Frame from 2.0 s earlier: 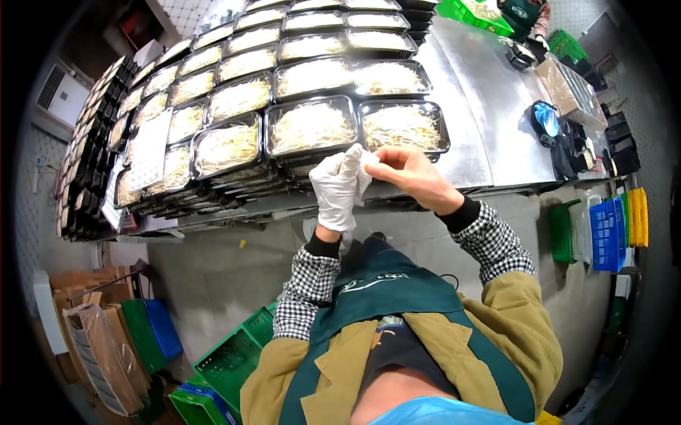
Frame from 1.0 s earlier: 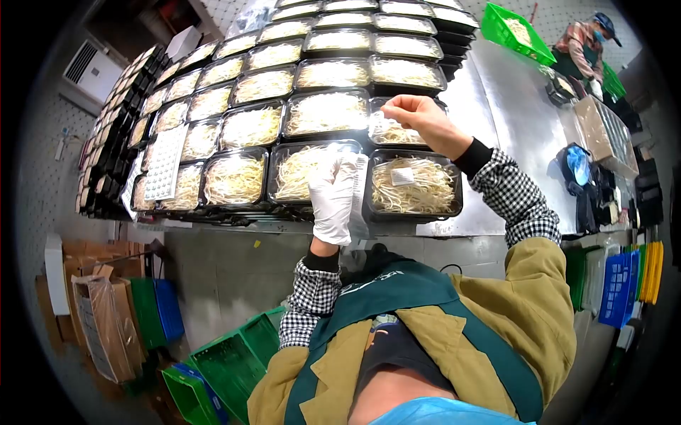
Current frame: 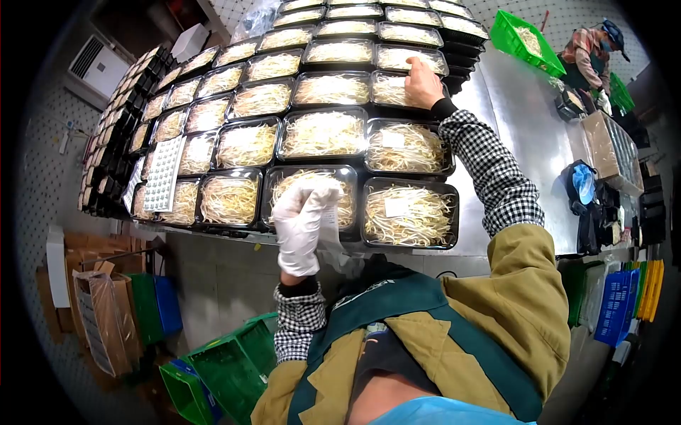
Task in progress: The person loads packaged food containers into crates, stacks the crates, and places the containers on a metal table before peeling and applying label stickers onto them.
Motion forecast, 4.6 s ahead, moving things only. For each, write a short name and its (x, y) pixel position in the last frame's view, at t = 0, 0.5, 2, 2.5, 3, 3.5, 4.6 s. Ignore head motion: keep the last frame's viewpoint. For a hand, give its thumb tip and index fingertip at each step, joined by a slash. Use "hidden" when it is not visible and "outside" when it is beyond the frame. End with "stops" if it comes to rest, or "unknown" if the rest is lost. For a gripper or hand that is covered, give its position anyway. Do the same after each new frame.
long white label strip: (330, 225) (347, 206) (318, 224) (227, 292) (244, 255) (229, 236) (250, 192)
left hand: (325, 187)/(328, 188) (348, 184)/(343, 171) (307, 201)/(313, 209) (224, 280)/(227, 267) (238, 240)/(248, 243) (220, 219)/(227, 216) (246, 178)/(251, 181)
right hand: (404, 75)/(409, 67) (392, 52)/(395, 56) (354, 59)/(356, 63) (288, 189)/(301, 184) (245, 232)/(252, 230) (301, 117)/(308, 108) (264, 128)/(266, 132)

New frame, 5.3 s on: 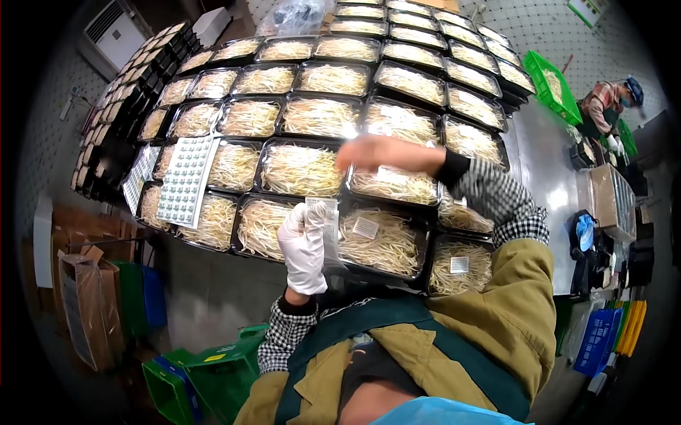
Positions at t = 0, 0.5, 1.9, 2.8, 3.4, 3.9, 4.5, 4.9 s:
long white label strip: (325, 225) (312, 257) (218, 284) (232, 255) (221, 242) (199, 254) (243, 222) (203, 252)
left hand: (319, 208)/(327, 210) (276, 258)/(279, 262) (207, 269)/(211, 276) (225, 236)/(231, 237) (212, 219)/(221, 221) (194, 226)/(198, 216) (235, 204)/(239, 207) (184, 250)/(193, 247)
right hand: (354, 155)/(350, 153) (402, 35)/(412, 41) (223, 258)/(229, 251) (249, 180)/(255, 179) (250, 159)/(256, 157) (317, 67)/(333, 68) (258, 132)/(260, 133) (336, 41)/(351, 38)

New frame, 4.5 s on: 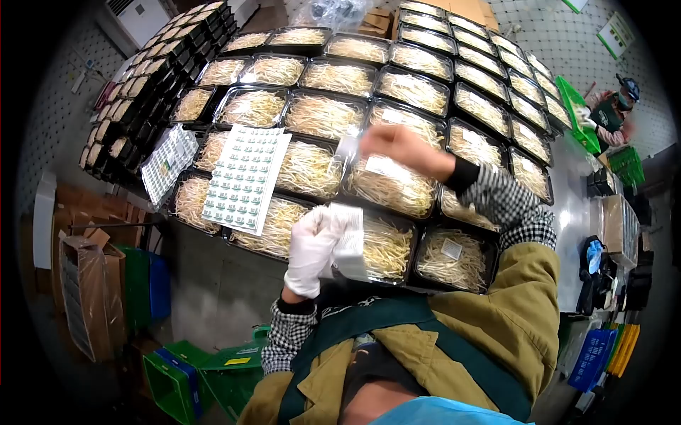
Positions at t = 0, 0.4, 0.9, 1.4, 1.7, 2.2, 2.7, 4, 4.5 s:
long white label strip: (348, 240) (307, 276) (321, 299) (273, 392) (269, 394) (254, 372) (164, 335) (193, 280) (203, 258)
sheet of round green stickers: (246, 178) (246, 178) (243, 181) (242, 128) (139, 150) (154, 118) (163, 117) (169, 140) (169, 140)
left hand: (340, 219)/(342, 222) (283, 274)/(287, 267) (321, 293)/(329, 293) (266, 390)/(276, 387) (263, 392)/(272, 391) (245, 368)/(251, 366) (131, 340)/(131, 334) (193, 262)/(199, 265) (202, 240)/(206, 245)
right hand: (369, 141)/(364, 141) (411, 51)/(424, 51) (254, 158)/(238, 150) (218, 110)/(211, 106) (141, 147)/(134, 141) (142, 124)/(143, 112) (150, 123)/(158, 111) (258, 215)/(260, 209) (212, 230)/(218, 229)

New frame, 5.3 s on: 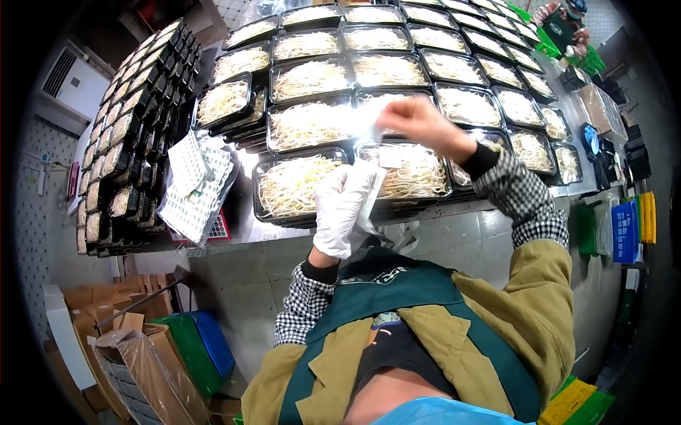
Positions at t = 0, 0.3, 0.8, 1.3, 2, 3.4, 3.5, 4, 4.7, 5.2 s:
long white label strip: (370, 197) (357, 199) (373, 168) (364, 169) (351, 213) (246, 253) (249, 243) (225, 254) (234, 213) (226, 254)
left hand: (366, 173)/(369, 177) (360, 182)/(363, 168) (368, 154)/(368, 161) (344, 155)/(352, 156) (324, 206)/(315, 199) (238, 240)/(249, 239) (241, 232)/(253, 232) (219, 228)/(225, 216) (229, 194)/(234, 199) (214, 220)/(219, 206)
right hand: (380, 117)/(379, 121) (375, 60)/(382, 53) (379, 90)/(374, 94) (370, 28)/(376, 21) (362, 2)/(369, 2) (261, 195)/(268, 185) (249, 220)/(254, 214) (284, 119)/(295, 110) (243, 132)/(253, 137) (286, 71)/(304, 69)

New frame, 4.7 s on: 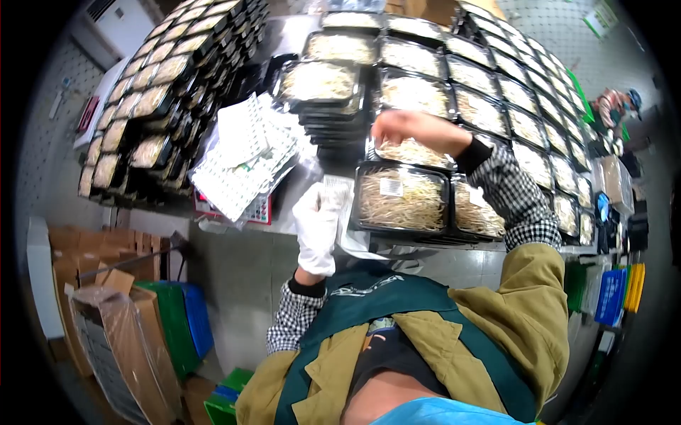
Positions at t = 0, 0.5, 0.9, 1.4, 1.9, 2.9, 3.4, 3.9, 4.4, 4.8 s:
long white label strip: (344, 212) (352, 260) (375, 206) (373, 245) (369, 184) (350, 206) (296, 231) (255, 217) (286, 149) (265, 185)
left hand: (344, 190)/(345, 196) (345, 219)/(349, 203) (363, 180)/(369, 187) (338, 212)/(337, 216) (363, 165)/(366, 179) (328, 172)/(334, 183) (269, 192)/(273, 197) (226, 198)/(229, 194) (278, 138)/(286, 140) (266, 169)/(265, 152)
right hand: (381, 132)/(381, 138) (405, 80)/(418, 84) (400, 114)/(399, 117) (403, 42)/(410, 44) (390, 131)/(382, 139) (372, 47)/(371, 48) (344, 20)/(349, 24) (339, 14)/(350, 7) (286, 118)/(290, 123) (323, 38)/(334, 35)

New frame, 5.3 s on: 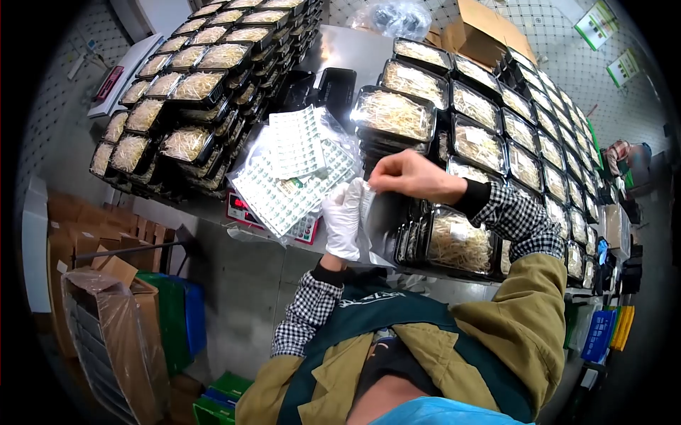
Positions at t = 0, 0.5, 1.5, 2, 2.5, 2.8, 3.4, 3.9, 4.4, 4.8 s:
long white label strip: (366, 210) (348, 219) (334, 262) hidden hidden hidden hidden hidden hidden hidden
sheet of round green stickers: (296, 143) (296, 143) (296, 143) (312, 145) (503, 201) (569, 280) (570, 312) (569, 308) (572, 301) (578, 294)
left hand: (356, 183)/(361, 193) (346, 200)/(350, 201) (329, 256)/(327, 260) (291, 170)/(282, 163) (510, 293)/(506, 252) (583, 312)/(584, 261) (586, 294)/(585, 295) (588, 284)/(586, 285) (589, 279)/(588, 279) (592, 277)/(589, 275)
right hand: (377, 174)/(376, 178) (372, 133)/(378, 134) (403, 164)/(402, 156) (465, 238)/(466, 229) (554, 277)/(549, 238) (584, 303)/(583, 296) (591, 315)/(602, 306) (593, 306)/(596, 301) (594, 278)/(602, 270) (597, 252)/(602, 244)

